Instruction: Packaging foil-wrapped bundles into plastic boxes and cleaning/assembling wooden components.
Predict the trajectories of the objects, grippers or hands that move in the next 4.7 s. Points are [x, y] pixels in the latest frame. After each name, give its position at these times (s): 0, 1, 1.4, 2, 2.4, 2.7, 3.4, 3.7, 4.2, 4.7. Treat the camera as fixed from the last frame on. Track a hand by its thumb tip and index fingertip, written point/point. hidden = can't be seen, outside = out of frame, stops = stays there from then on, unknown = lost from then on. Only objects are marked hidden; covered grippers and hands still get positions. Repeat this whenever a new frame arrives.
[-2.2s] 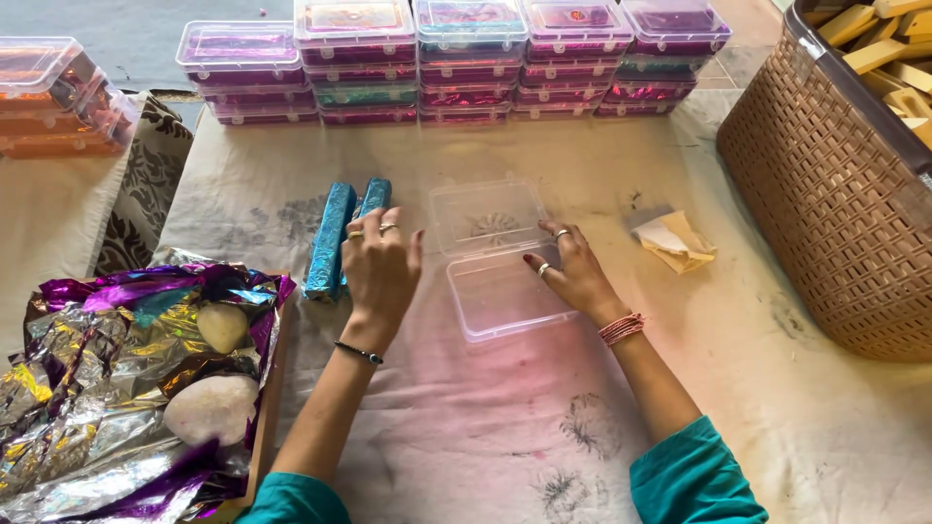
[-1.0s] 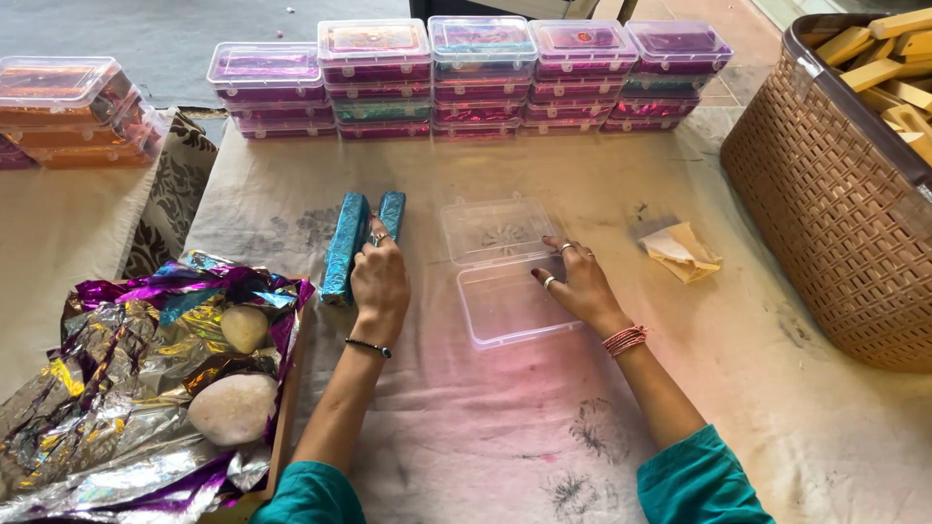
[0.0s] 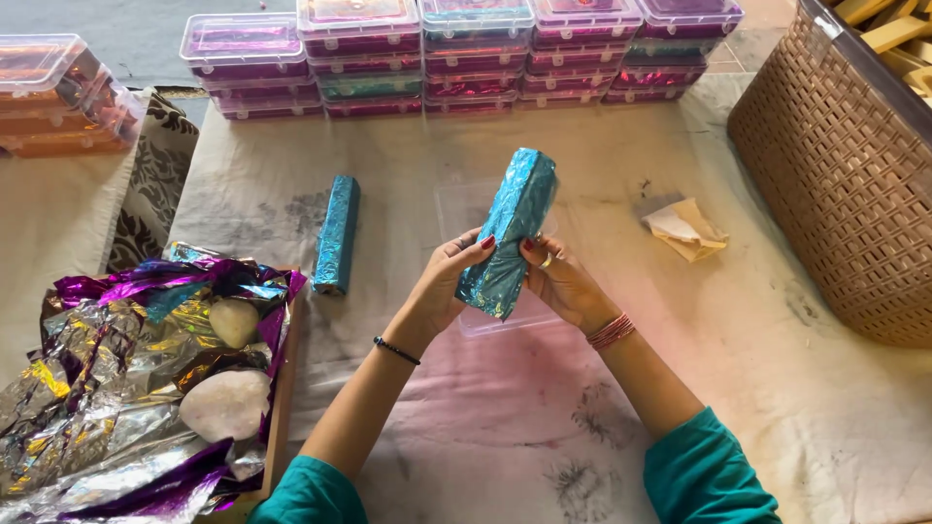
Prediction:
blue foil-wrapped bundle: [508, 233] [529, 243] [533, 231] [526, 246] [497, 293] [495, 312] [499, 312] [508, 313] [518, 316] [516, 307]
clear plastic box with hinged lid: [502, 317] [502, 317] [502, 317] [502, 317] [500, 270] [500, 271] [513, 289] stops
left hand: [487, 243]/[501, 230] [492, 251]/[522, 262] [524, 278]/[519, 261] [450, 230]/[439, 202] [473, 248]/[438, 215] [468, 246]/[457, 211] [474, 269]/[451, 264] [451, 305]/[466, 300] [458, 312]/[464, 307] [459, 308]/[459, 305]
right hand: [527, 244]/[512, 236] [538, 253]/[526, 240] [529, 245]/[531, 232] [534, 272]/[532, 240] [537, 297]/[516, 277] [533, 303]/[527, 298] [533, 320]/[520, 298] [531, 326]/[517, 297] [566, 314]/[551, 298] [569, 308]/[552, 297]

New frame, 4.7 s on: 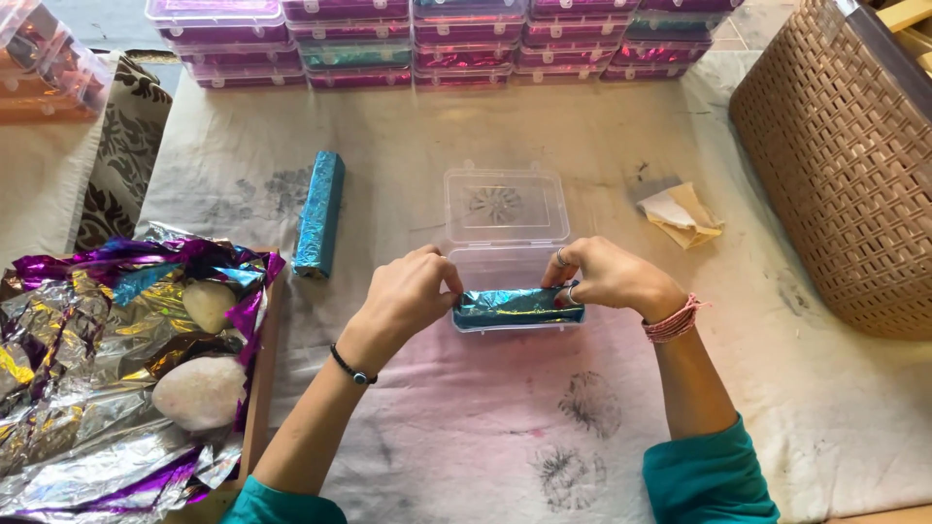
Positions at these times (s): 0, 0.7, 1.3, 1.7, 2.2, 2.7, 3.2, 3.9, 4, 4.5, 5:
blue foil-wrapped bundle: [319, 213] [319, 209] [493, 227] [529, 252] [544, 223] [549, 257] [560, 270] [570, 255] [573, 269] [604, 269] [522, 246]
left hand: [454, 296]/[454, 293] [331, 237]/[291, 191] [486, 246]/[480, 204] [502, 267]/[510, 229] [526, 282]/[514, 247] [525, 307]/[535, 296] [534, 319]/[552, 315] [532, 295]/[559, 291] [535, 306]/[563, 302] [532, 307]/[563, 312] [464, 236]/[439, 213]
right hand: [566, 298]/[549, 287] [539, 289]/[535, 256] [517, 235]/[501, 211] [547, 256]/[509, 218] [537, 240]/[534, 225] [563, 274]/[517, 233] [560, 289]/[534, 258] [588, 271]/[534, 224] [595, 294]/[534, 236] [635, 277]/[575, 270] [546, 269]/[533, 230]

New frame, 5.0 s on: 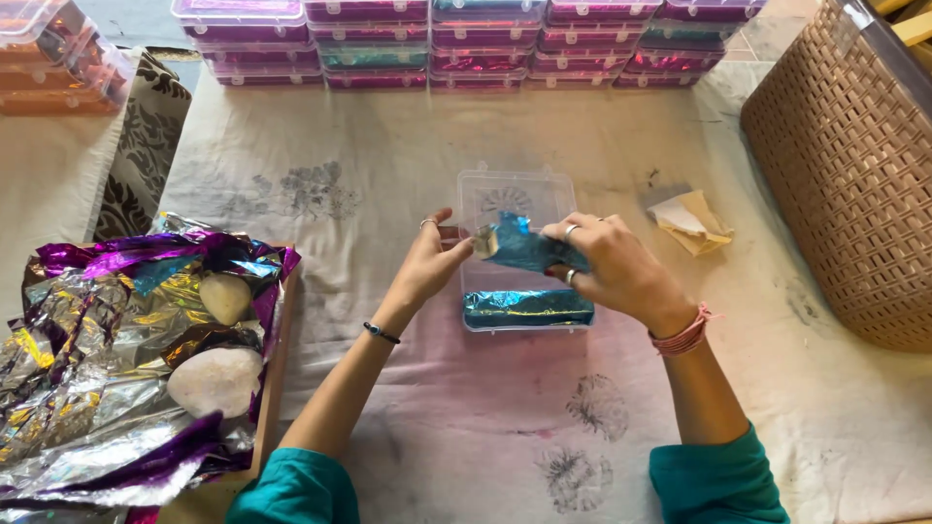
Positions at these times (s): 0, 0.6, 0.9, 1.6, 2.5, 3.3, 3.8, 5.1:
blue foil-wrapped bundle: [530, 247] [515, 279] [520, 281] [531, 282] [529, 279] [517, 283] [527, 282] hidden
clear plastic box with hinged lid: [524, 279] [524, 279] [524, 279] [524, 279] [524, 279] [524, 279] [531, 288] [502, 257]
left hand: [471, 237]/[446, 214] [465, 229]/[443, 204] [485, 277]/[476, 277] [476, 272]/[473, 275] [467, 272]/[478, 268] [469, 281]/[476, 273] [470, 317]/[477, 273] [504, 301]/[511, 233]
right hand: [552, 271]/[540, 232] [538, 290]/[524, 265] [537, 287]/[528, 264] [587, 264]/[571, 255] [587, 269]/[581, 264] [572, 267]/[574, 262] [565, 235]/[583, 203] [543, 281]/[531, 232]

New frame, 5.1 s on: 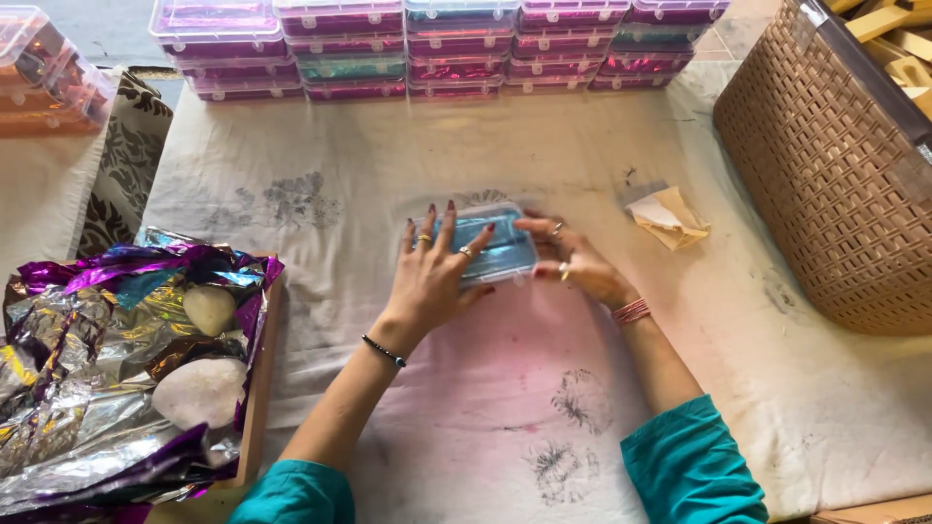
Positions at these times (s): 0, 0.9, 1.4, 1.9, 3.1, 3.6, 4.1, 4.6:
clear plastic box with hinged lid: [478, 246] [469, 239] [449, 239] outside outside outside [180, 1] [180, 1]
left hand: [490, 293]/[494, 225] [468, 290]/[470, 225] [453, 265]/[460, 225] [227, 5]/outside [227, 28]/outside [238, 44]/outside [475, 201]/[428, 150] [499, 260]/[469, 219]
right hand: [527, 272]/[514, 224] [507, 281]/[504, 233] [498, 260]/[514, 213] [486, 261]/[503, 205] [488, 258]/[490, 208] [492, 261]/[495, 216] [500, 268]/[502, 231] [507, 273]/[503, 240]

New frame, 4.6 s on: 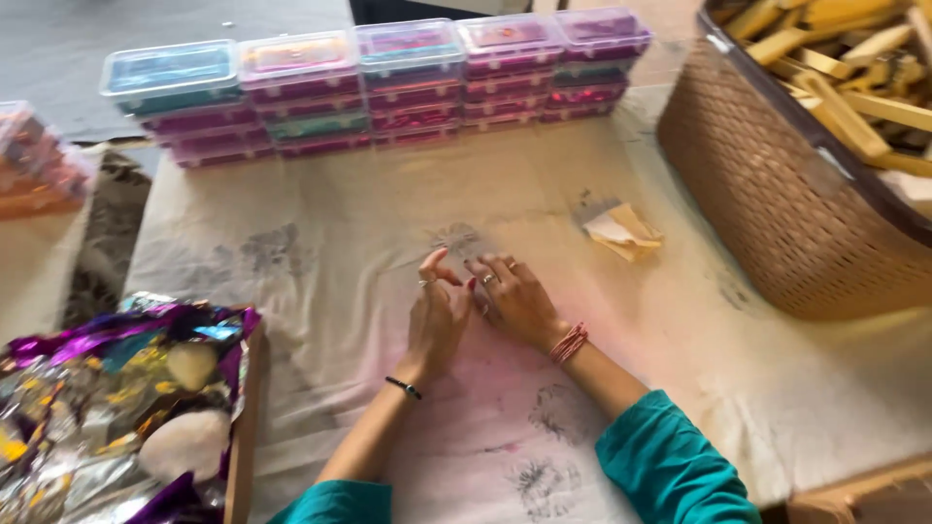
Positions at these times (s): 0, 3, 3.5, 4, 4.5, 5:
slotted wooden piece: hidden hidden [451, 282] [440, 264] [467, 273] [450, 296]
slotted wooden piece: hidden hidden [558, 306] [558, 256] [541, 269] [541, 269]
left hand: [471, 283]/[439, 248] [479, 287]/[475, 276] [489, 281]/[504, 269] [463, 281]/[458, 259] [463, 305]/[450, 254] [444, 331]/[422, 303]
right hand: [480, 294]/[473, 264] [924, 178]/[913, 170] [528, 297]/[521, 285] [552, 275]/[567, 250] [599, 255]/[619, 217] [614, 240]/[625, 234]

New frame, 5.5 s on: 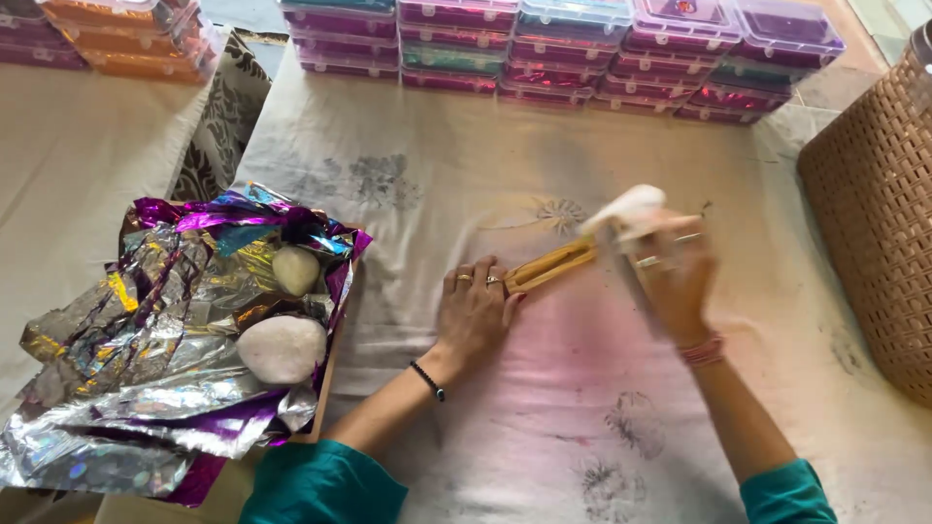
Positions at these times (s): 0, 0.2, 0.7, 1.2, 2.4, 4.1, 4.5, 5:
slotted wooden piece: [550, 266] [569, 253] [536, 297] [536, 297] [536, 297] [536, 297] [539, 306] [522, 293]
crumpled beige cloth: [626, 213] [506, 254] [523, 243] [520, 248] [532, 250] [501, 261] [570, 247] [524, 239]
tray of foil sheets weighted with stones: [211, 338] [211, 338] [195, 352] [190, 340] [196, 322] [200, 279] stops
left hand: [521, 297]/[503, 267] [516, 300]/[498, 271] [359, 336]/[317, 310] [319, 335]/[313, 321] outside/[292, 483] outside/[353, 513] [520, 330]/[495, 289] [509, 304]/[472, 279]
right hand: [645, 239]/[651, 221] [537, 304]/[528, 282] [541, 286]/[544, 262] [539, 288]/[543, 263] [322, 297]/[357, 274] [509, 292]/[515, 249] [581, 257]/[580, 256] [555, 281]/[550, 261]

